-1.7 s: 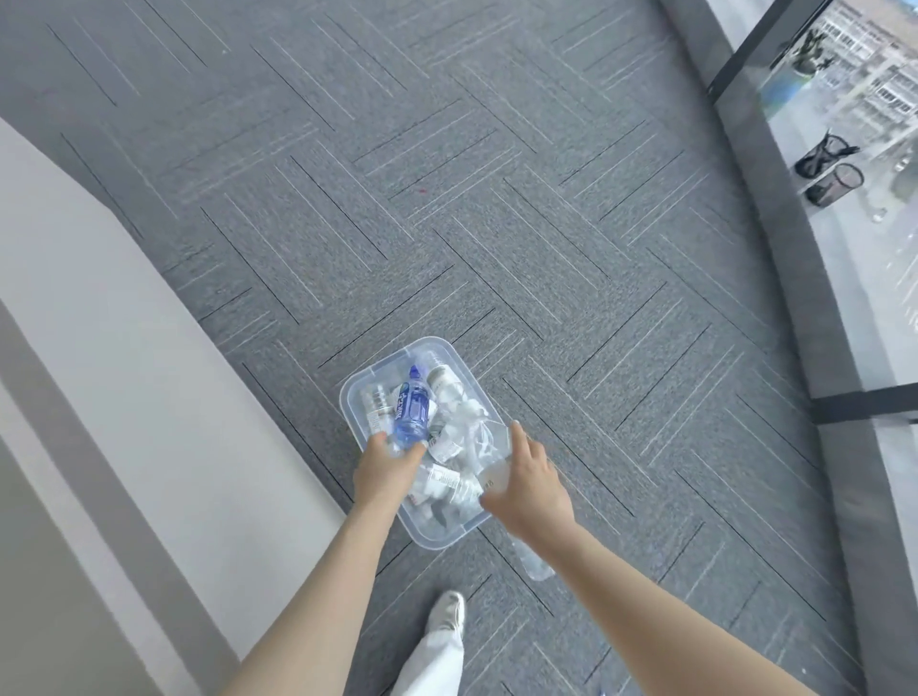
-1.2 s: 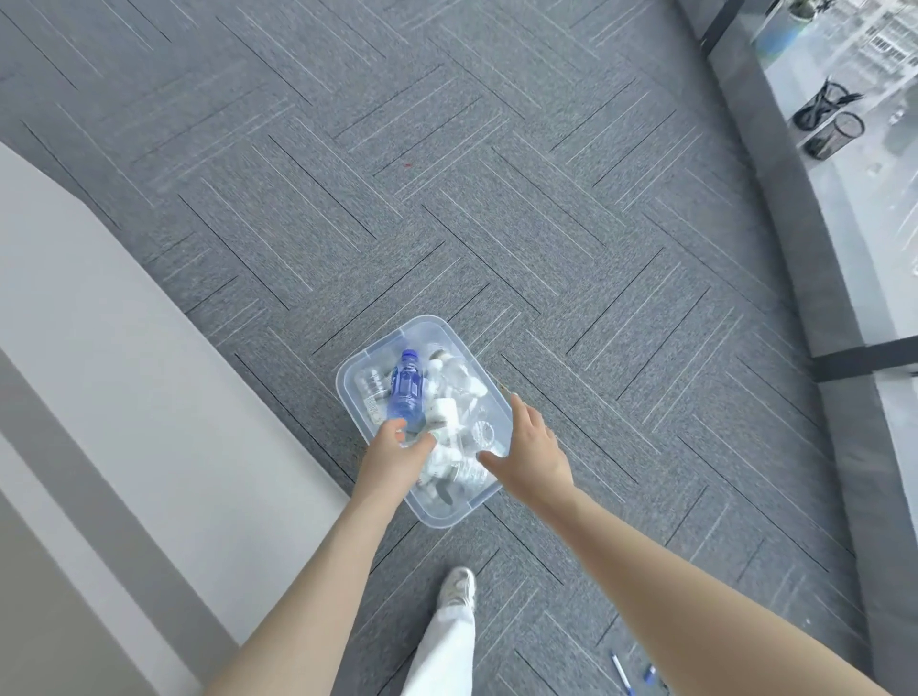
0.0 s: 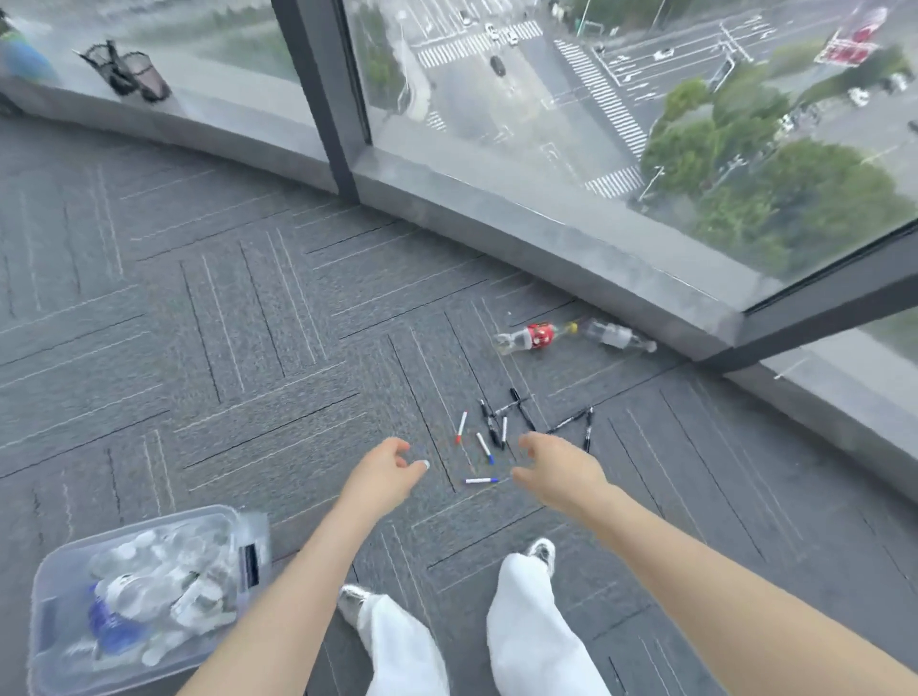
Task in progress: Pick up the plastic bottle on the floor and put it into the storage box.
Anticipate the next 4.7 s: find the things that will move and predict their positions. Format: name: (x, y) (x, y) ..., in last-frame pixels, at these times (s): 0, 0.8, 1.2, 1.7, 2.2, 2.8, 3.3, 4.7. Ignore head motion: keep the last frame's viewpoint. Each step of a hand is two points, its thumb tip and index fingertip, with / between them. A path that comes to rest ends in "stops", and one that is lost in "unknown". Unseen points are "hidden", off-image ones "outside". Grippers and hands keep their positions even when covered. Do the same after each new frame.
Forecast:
large red-label bottle with yellow cap: (534, 337) (534, 337) (534, 337) (535, 335) (529, 336) (508, 336) (483, 370) outside
clear water bottle with white cap: (617, 336) (617, 336) (617, 336) (620, 337) (620, 350) (610, 361) (587, 363) (121, 548)
left hand: (426, 455)/(409, 442) (593, 336)/(578, 320) (570, 349)/(559, 331) (553, 347)/(547, 314) (550, 352)/(542, 313) (528, 343)/(514, 325) (512, 349)/(483, 340) outside
right hand: (518, 465)/(520, 445) (645, 346)/(645, 336) (625, 363)/(632, 346) (604, 346)/(618, 311) (606, 354)/(616, 328) (595, 361)/(607, 339) (580, 350)/(581, 322) outside

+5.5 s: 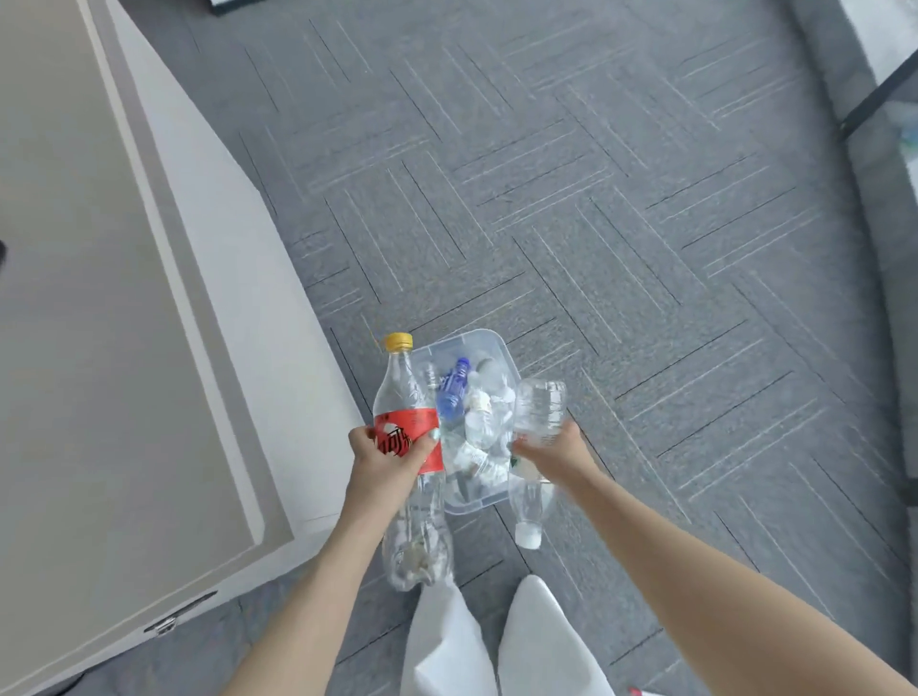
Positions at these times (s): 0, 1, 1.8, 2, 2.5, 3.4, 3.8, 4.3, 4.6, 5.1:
large red-label bottle with yellow cap: (410, 459) (418, 418) (439, 373) stops
clear water bottle with white cap: (535, 456) (508, 564) (508, 564) (508, 564) (508, 564) (503, 561) (515, 562) (463, 471) (447, 459) (473, 497)
left hand: (432, 430)/(388, 431) (429, 364)/(403, 369) (439, 407)/(421, 396) (442, 430)/(426, 417) (472, 549)/(458, 528) (449, 543)/(437, 506) (454, 539)/(443, 494) (415, 559)/(400, 518) (393, 557)/(378, 519) (399, 556)/(392, 527)
right hand: (505, 449)/(548, 430) (500, 422)/(538, 418) (508, 453)/(530, 449) (511, 484)/(531, 480) (526, 604)/(541, 594) (489, 556)/(531, 555) (502, 556)/(544, 551) (453, 480)/(491, 439) (456, 481)/(472, 439) (469, 499)/(477, 464)

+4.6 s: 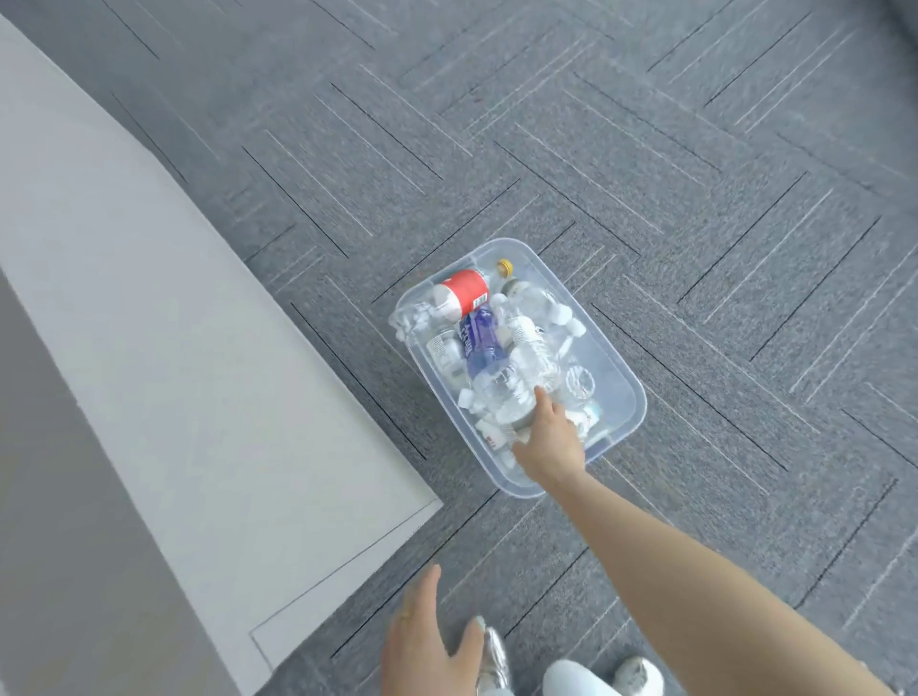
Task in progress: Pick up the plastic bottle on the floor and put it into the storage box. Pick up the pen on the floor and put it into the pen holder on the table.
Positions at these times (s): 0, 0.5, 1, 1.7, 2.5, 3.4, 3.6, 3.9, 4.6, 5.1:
clear water bottle with white cap: (519, 413) (576, 465) (523, 430) (745, 527) hidden hidden hidden hidden hidden hidden
bunch of pens and colored markers: outside outside outside outside outside outside outside outside outside (896, 672)
left hand: (478, 603)/(432, 541) (483, 592)/(455, 545) (475, 587)/(454, 543) outside/(807, 610) outside outside outside outside outside outside
right hand: (529, 449)/(535, 382) (551, 472)/(546, 419) (481, 446)/(500, 429) outside outside outside outside outside outside outside

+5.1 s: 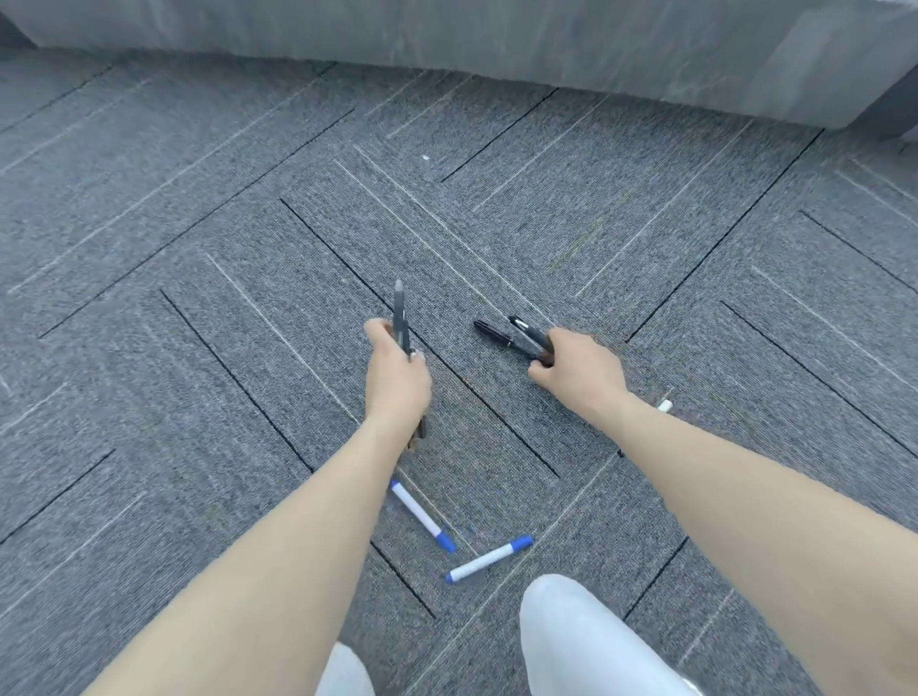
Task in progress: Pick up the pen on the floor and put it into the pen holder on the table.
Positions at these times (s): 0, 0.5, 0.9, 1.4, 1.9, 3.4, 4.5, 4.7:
bunch of pens and colored markers: (406, 359) (370, 386) (397, 408) (407, 483) (480, 507) (441, 318) hidden hidden
bunch of black pens: (545, 354) (604, 344) (689, 402) (680, 411) (675, 417) (559, 312) hidden hidden
left hand: (414, 347)/(395, 325) (409, 395)/(377, 388) (424, 416)/(416, 411) (419, 498)/(425, 489) (515, 532)/(497, 498) (461, 313)/(460, 303) unknown
right hand: (534, 357)/(549, 357) (587, 339)/(590, 334) (655, 368)/(677, 407) (646, 395)/(689, 396) (656, 403)/(667, 417) (533, 308)/(534, 313) unknown

